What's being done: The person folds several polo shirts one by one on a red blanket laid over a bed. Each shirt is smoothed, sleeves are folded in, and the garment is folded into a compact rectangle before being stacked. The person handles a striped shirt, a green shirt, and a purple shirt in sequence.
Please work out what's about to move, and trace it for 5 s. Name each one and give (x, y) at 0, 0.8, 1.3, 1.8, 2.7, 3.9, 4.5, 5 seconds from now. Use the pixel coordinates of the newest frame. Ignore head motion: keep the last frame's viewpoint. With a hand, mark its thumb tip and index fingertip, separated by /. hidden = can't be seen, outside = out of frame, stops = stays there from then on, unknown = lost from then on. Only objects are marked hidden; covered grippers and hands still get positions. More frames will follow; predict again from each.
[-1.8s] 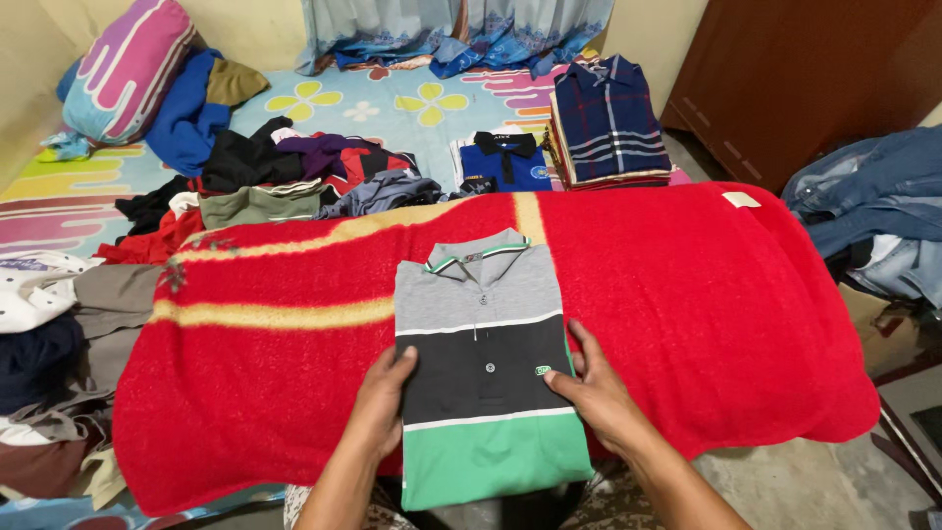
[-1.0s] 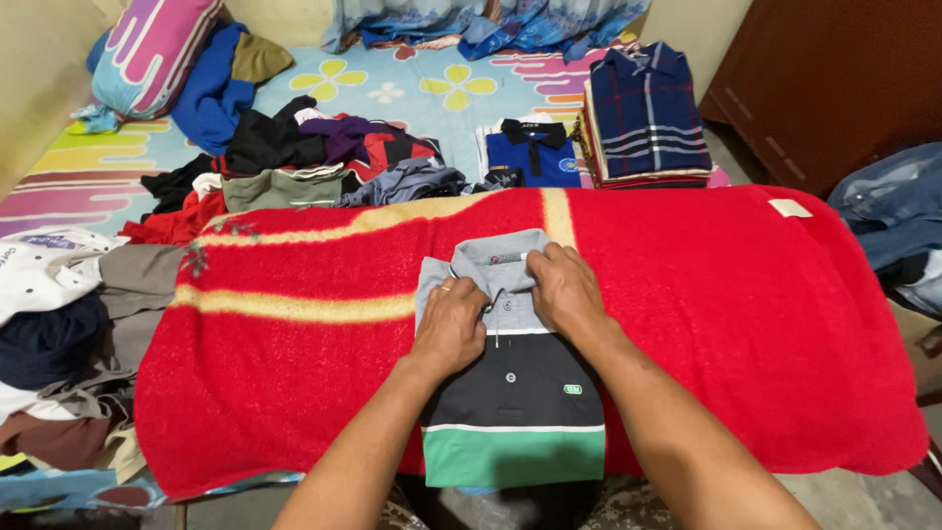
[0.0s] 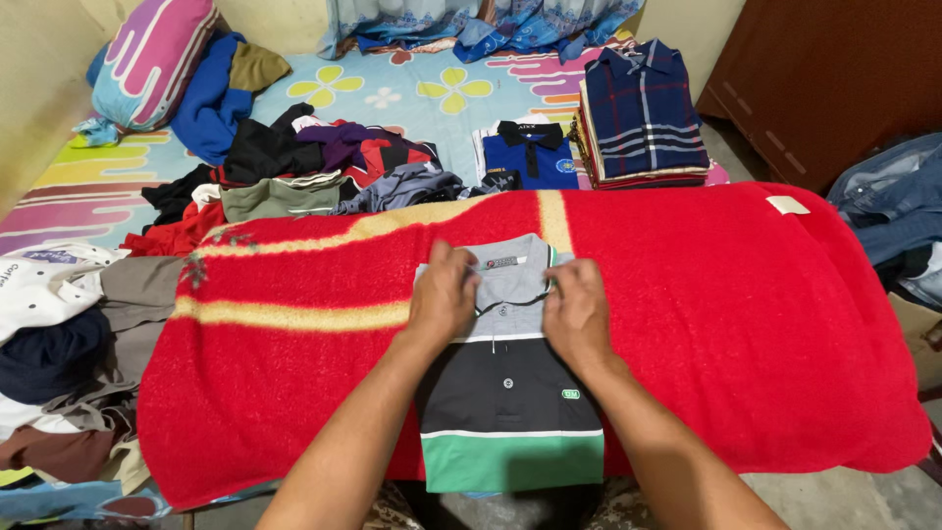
grey, black and green striped polo shirt: (508, 371) (510, 371) (508, 373) (507, 371) (493, 379) (529, 357) (560, 229) (557, 172)
left hand: (472, 280)/(470, 267) (484, 291)/(485, 275) (442, 340)/(425, 311) (452, 424)/(420, 363) (456, 435)/(444, 364) (479, 371)/(466, 294) (507, 226)/(498, 179) (511, 166)/(502, 139)
right hand: (555, 289)/(547, 272) (552, 305)/(553, 290) (576, 381)/(590, 341) (567, 421)/(586, 364) (551, 425)/(527, 373) (593, 375)/(575, 291) (613, 228)/(604, 179) (594, 160)/(584, 133)

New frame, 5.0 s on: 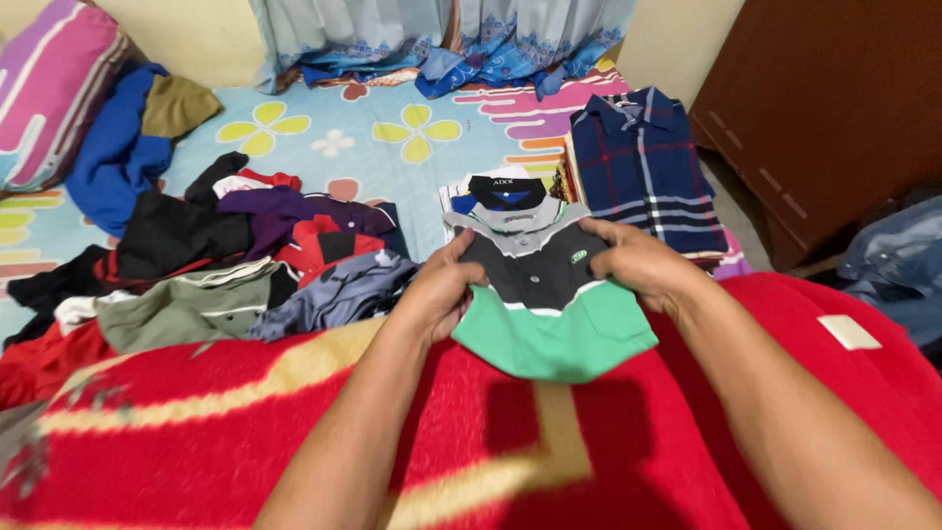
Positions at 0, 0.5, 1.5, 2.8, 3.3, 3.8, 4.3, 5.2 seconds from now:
grey, black and green striped polo shirt: (545, 287) (524, 177) (502, 236) stops
sage green polo shirt with black collar: (191, 309) (191, 309) (191, 309) (159, 310) (189, 301) (205, 403) outside outside
dark garment with grey-white pattern: (469, 277) (469, 277) (440, 313) (350, 302) stops
left hand: (482, 283)/(471, 232) (474, 176)/(464, 139) (437, 327)/(434, 306) (197, 337)/(183, 325) (161, 317)/(161, 324) (248, 508)/(245, 494) outside outside/(296, 500)
right hand: (596, 275)/(579, 227) (571, 167)/(558, 127) (510, 263)/(493, 235) (355, 386)/(374, 340) (227, 439)/(234, 389) (267, 382)/(270, 379) (333, 523)/(319, 463) (652, 471)/(629, 464)

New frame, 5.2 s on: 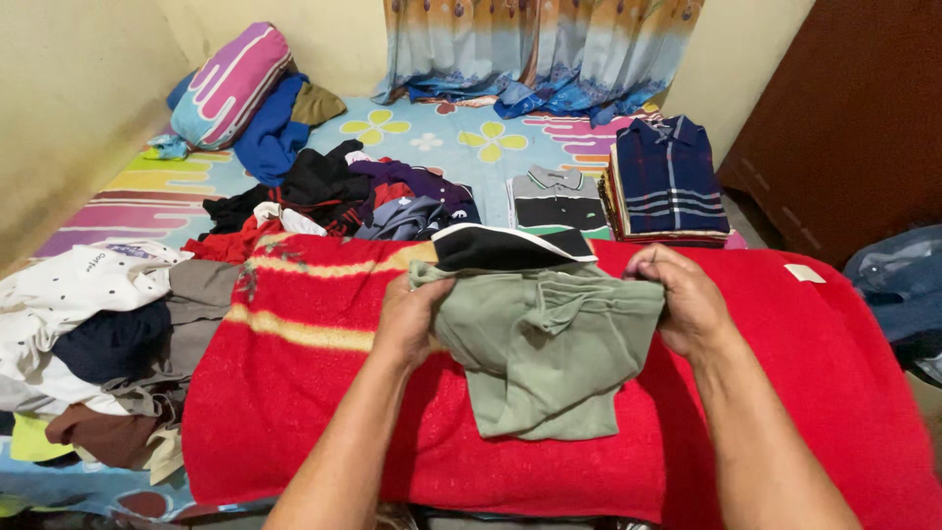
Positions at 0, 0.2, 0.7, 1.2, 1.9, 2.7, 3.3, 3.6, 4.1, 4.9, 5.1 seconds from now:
sage green polo shirt with black collar: (537, 336) (510, 324) (535, 329) (574, 294) (553, 373) (549, 377) (549, 379) (550, 380) (555, 374) (649, 358) (599, 335)
left hand: (451, 279)/(455, 269) (433, 267)/(440, 258) (447, 242)/(443, 233) (391, 209)/(378, 214) (465, 408)/(464, 340) (469, 408)/(464, 378) (462, 397)/(456, 382) (450, 399)/(457, 384) (455, 360)/(455, 346) (542, 327)/(580, 324) (438, 279)/(477, 265)
right hand: (643, 265)/(632, 267) (619, 311)/(603, 281) (630, 243)/(622, 248) (762, 148)/(747, 153) (665, 390)/(663, 383) (667, 388)/(666, 386) (666, 390)/(668, 389) (667, 390)/(668, 389) (690, 365)/(683, 359) (842, 224)/(834, 220) (745, 191)/(754, 160)

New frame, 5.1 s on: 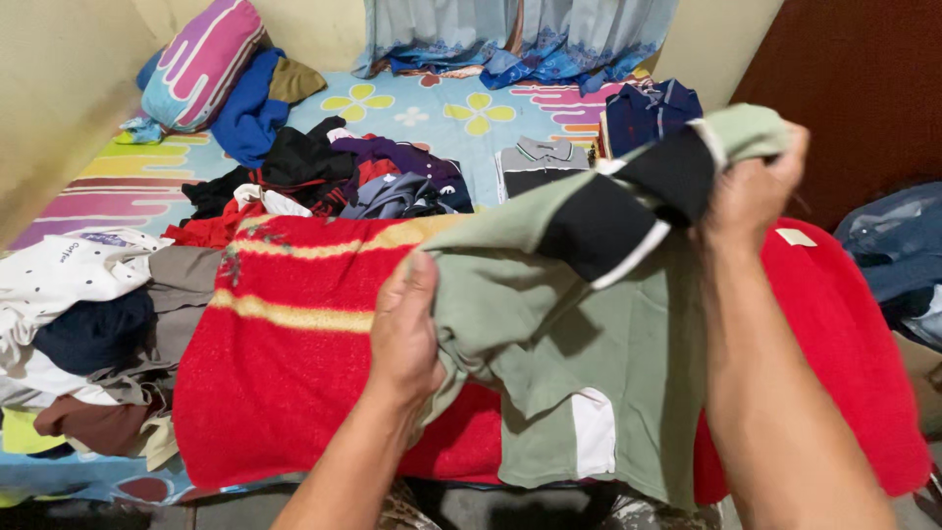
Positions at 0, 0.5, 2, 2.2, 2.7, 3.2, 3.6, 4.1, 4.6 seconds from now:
sage green polo shirt with black collar: (589, 309) (472, 335) (512, 294) (515, 296) (529, 313) (520, 319) (523, 327) (525, 347) (522, 355)
left hand: (420, 256)/(461, 241) (256, 342)/(231, 353) (357, 271)/(341, 274) (383, 315)/(351, 309) (391, 367)/(346, 339) (302, 306)/(301, 309) (394, 418)/(374, 411) (384, 481)/(381, 467) (330, 478)/(356, 469)
right hand: (740, 156)/(750, 124) (574, 260)/(576, 247) (665, 293)/(673, 274) (679, 314)/(679, 300) (726, 437)/(708, 417) (707, 446)/(697, 423) (758, 476)/(738, 463) (758, 488)/(749, 465) (790, 474)/(782, 461)

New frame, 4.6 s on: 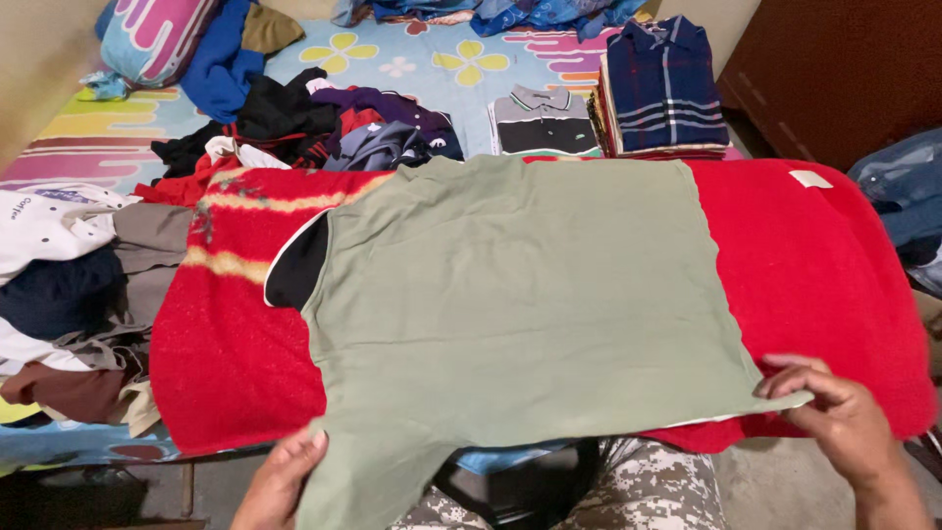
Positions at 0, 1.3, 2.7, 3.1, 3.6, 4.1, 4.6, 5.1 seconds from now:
sage green polo shirt with black collar: (515, 306) (518, 251) (516, 253) (508, 254) (511, 251) (509, 250) (510, 250) (515, 255)
left hand: (323, 434)/(349, 425) (342, 333)/(317, 308) (323, 325)/(301, 324) (423, 353)/(418, 331) (473, 340)/(487, 319) (492, 331)/(506, 308) (606, 331)/(606, 324) (601, 374)/(620, 349)
right hand: (786, 412)/(778, 400) (703, 309)/(706, 271) (707, 301)/(714, 244) (703, 294)/(720, 245) (714, 301)/(716, 254) (709, 301)/(705, 249) (734, 317)/(713, 262) (749, 274)/(757, 261)

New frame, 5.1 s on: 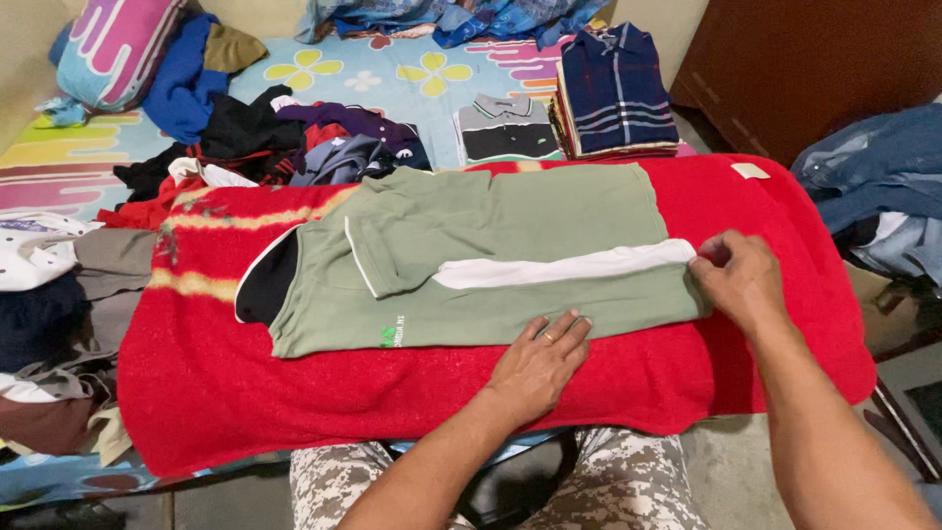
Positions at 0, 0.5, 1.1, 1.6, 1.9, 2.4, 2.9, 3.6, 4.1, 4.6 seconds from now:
left hand: (565, 369)/(582, 343) (569, 386)/(589, 351) (455, 350)/(451, 307) (346, 342)/(320, 318) (386, 331)/(354, 300) (363, 340)/(348, 315) (340, 285)/(358, 276) (335, 249)/(326, 238) (342, 246)/(340, 251) (375, 241)/(372, 223)
right hand: (699, 264)/(706, 251) (557, 265)/(558, 253) (662, 278)/(692, 241) (600, 302)/(613, 259) (583, 283)/(604, 246) (430, 304)/(422, 267) (409, 258)/(419, 243) (423, 313)/(417, 302) stops

